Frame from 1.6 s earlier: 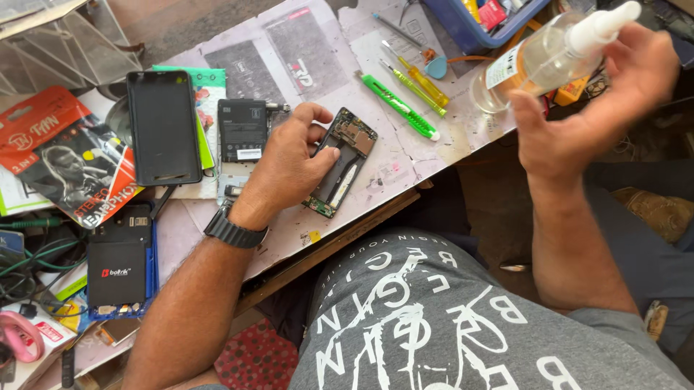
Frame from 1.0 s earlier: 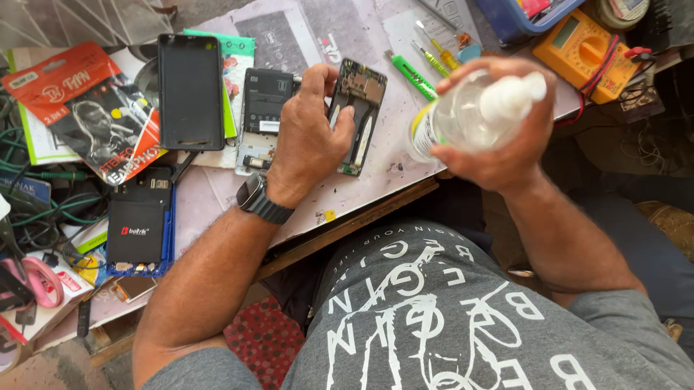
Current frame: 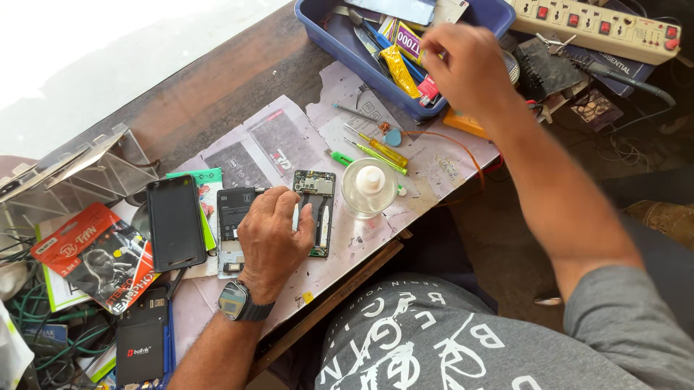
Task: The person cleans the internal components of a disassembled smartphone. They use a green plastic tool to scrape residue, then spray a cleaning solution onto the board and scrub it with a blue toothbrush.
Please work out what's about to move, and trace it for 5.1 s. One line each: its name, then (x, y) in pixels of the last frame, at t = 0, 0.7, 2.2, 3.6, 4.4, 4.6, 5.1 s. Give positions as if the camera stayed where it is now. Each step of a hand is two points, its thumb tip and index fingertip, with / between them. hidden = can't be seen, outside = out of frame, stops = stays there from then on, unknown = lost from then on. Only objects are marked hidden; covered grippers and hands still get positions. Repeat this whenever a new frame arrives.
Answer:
clear spray bottle: (369, 187) (369, 187) (369, 187) (352, 165) (362, 165) stops
left hand: (307, 207)/(298, 199) (290, 199)/(281, 200) (317, 212)/(278, 187) (325, 202)/(278, 185) (331, 205)/(286, 189) (334, 208)/(292, 190) (308, 202)/(309, 190)
right hand: (426, 52)/(430, 51) (444, 46)/(448, 46) (364, 204)/(393, 140) (341, 188)/(364, 138) (345, 188)/(372, 144) (343, 186)/(372, 138) (344, 185)/(371, 136)

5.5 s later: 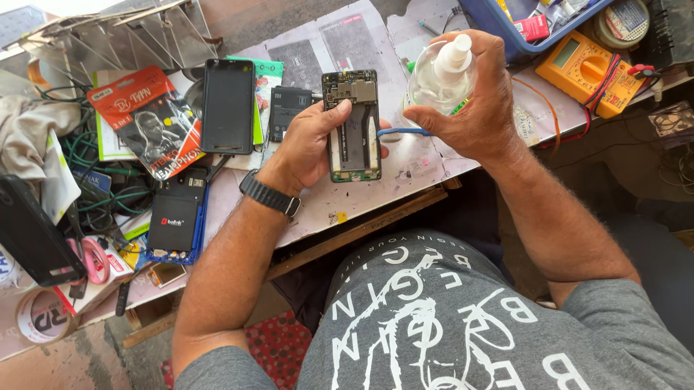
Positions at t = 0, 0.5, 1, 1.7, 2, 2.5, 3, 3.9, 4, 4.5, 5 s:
opened smartphone with exposed circuit board: (352, 126) (344, 122) (339, 122) (337, 123) (334, 120) (334, 122) stops
left hand: (344, 100)/(367, 105) (348, 117)/(358, 96) (358, 120)/(357, 94) (338, 114)/(352, 76) (337, 117)/(342, 60) (338, 121)/(341, 60) (344, 124)/(345, 64) (347, 128)/(348, 68) (347, 127)/(349, 67) (348, 128)/(350, 67) (351, 131)/(354, 70)
right hand: (404, 112)/(455, 49) (404, 104)/(449, 50) (401, 100)/(447, 47) (407, 96)/(457, 38) (412, 105)/(465, 51) (412, 107)/(465, 53) (408, 109)/(459, 49) (403, 110)/(468, 31) (404, 110)/(467, 33) (403, 107)/(472, 36) (403, 109)/(474, 37)

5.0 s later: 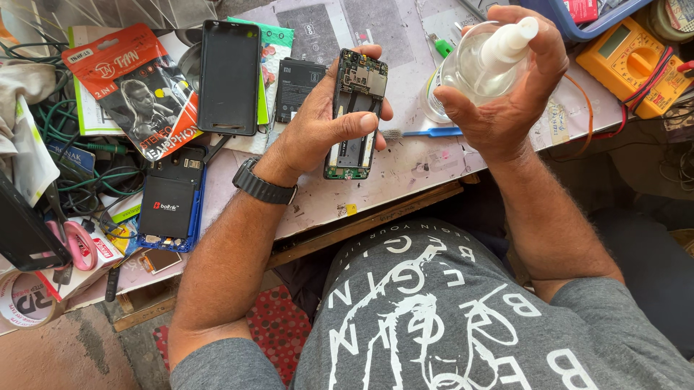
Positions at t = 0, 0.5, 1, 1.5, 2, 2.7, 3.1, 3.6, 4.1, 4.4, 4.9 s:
opened smartphone with exposed circuit board: (356, 115) (357, 116) (358, 118) (359, 121) (361, 126) (363, 131) stops
left hand: (374, 122)/(377, 49) (377, 125)/(377, 52) (379, 129)/(382, 58) (383, 132)/(385, 62) (389, 145)/(390, 72) (391, 153)/(391, 76) (391, 156)/(393, 77) (391, 159)/(392, 78) (392, 163)/(393, 78) (391, 164)/(394, 80) (389, 168)/(397, 83)
right hand: (432, 99)/(532, 20) (433, 99)/(529, 20) (432, 100)/(531, 28) (431, 97)/(545, 12) (431, 94)/(555, 6) (432, 93)/(542, 6) (432, 92)/(534, 7) (432, 90)/(532, 11) (427, 86)/(530, 5) (434, 91)/(528, 16) (437, 94)/(534, 21)

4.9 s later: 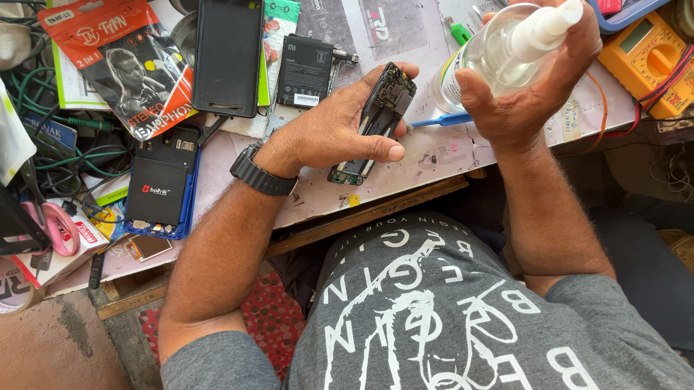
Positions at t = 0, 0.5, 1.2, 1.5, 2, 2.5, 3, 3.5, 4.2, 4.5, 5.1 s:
clear spray bottle: (503, 53) (505, 54) (506, 53) (506, 53) (501, 59) (503, 66) (537, 110) (488, 191) (479, 164) (473, 150) (478, 144)
opened smartphone with exposed circuit board: (374, 124) (376, 134) (377, 138) (377, 136) (379, 135) (379, 135) (379, 126) (380, 134) (375, 139) stops
left hand: (401, 159)/(413, 68) (403, 172)/(420, 81) (402, 175)/(422, 87) (402, 173)/(422, 85) (402, 173)/(425, 86) (398, 171)/(423, 89) (379, 159)/(432, 75) (382, 166)/(430, 80) (374, 168)/(431, 88) (374, 156)/(426, 80) (383, 155)/(424, 81)
right hand: (456, 81)/(572, 7) (455, 77)/outside (458, 83)/(570, 15) (457, 84)/(571, 14) (460, 85)/(578, 11) (455, 93)/(568, 14) (504, 146)/(624, 35) (510, 201)/(471, 82) (453, 194)/(479, 82) (445, 170)/(458, 95) (448, 163)/(465, 93)

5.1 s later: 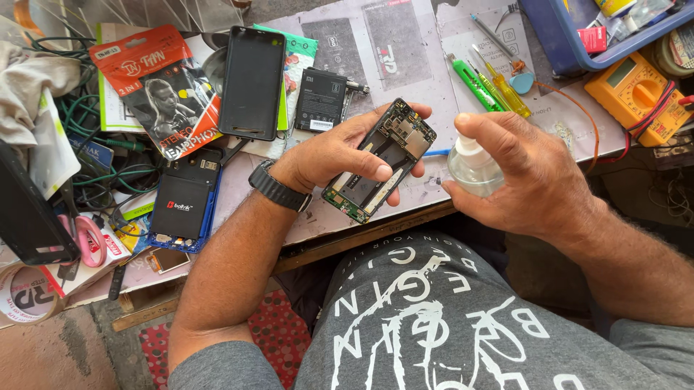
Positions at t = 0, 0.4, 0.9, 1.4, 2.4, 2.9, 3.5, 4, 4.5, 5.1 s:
clear spray bottle: (476, 166) (475, 162) (495, 152) (511, 156) (498, 159) hidden hidden outside stops
opened smartphone with exposed circuit board: (380, 160) (381, 163) (382, 163) (376, 149) (376, 152) (379, 152) (372, 140) (373, 144) (373, 151) (376, 154)
blue toothbrush: (439, 153) (439, 153) (439, 153) (439, 153) (439, 153) (439, 153) (439, 153) (461, 111) (456, 123) (475, 112)
left hand: (389, 174)/(427, 110) (394, 175)/(427, 114) (395, 178)/(428, 118) (388, 162)/(417, 98) (388, 165)/(419, 101) (391, 163)/(423, 104) (380, 152)/(411, 91) (378, 152)/(417, 94) (381, 166)/(420, 108) (384, 170)/(426, 115)
right hand: (449, 184)/(463, 120) (445, 180)/(467, 114) (458, 162)/(495, 96) (469, 174)/(508, 103) (459, 172)/(496, 109) unknown

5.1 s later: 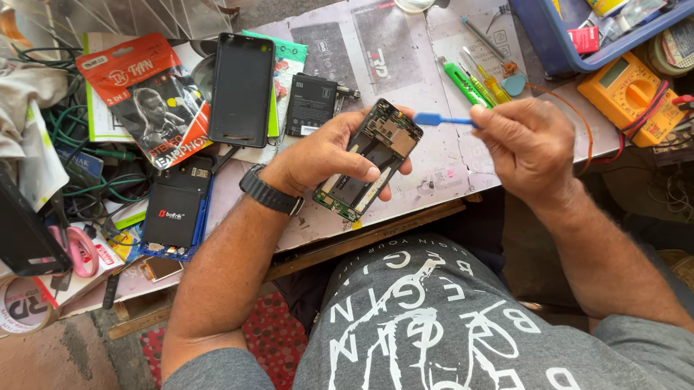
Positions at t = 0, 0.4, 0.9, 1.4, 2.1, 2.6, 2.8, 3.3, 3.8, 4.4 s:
blue toothbrush: (464, 121) (437, 120) (422, 116) (426, 113) (419, 126) (415, 134) (423, 125) (423, 120) (428, 121) (420, 145)
left hand: (377, 177)/(418, 120) (381, 180)/(419, 124) (382, 179)/(418, 127) (383, 186)/(419, 127) (388, 186)/(419, 133) (381, 176)/(416, 128) (378, 169)/(412, 108) (378, 171)/(410, 106) (381, 137)/(402, 115) (381, 148)/(399, 132)
right hand: (467, 133)/(467, 116) (444, 131)/(442, 112) (436, 124)/(427, 110) (452, 114)/(431, 103) (455, 119)/(440, 107) (439, 131)/(426, 116) (441, 131)/(435, 115) (440, 126)/(432, 107) (449, 127)/(437, 107) (449, 140)/(433, 123)

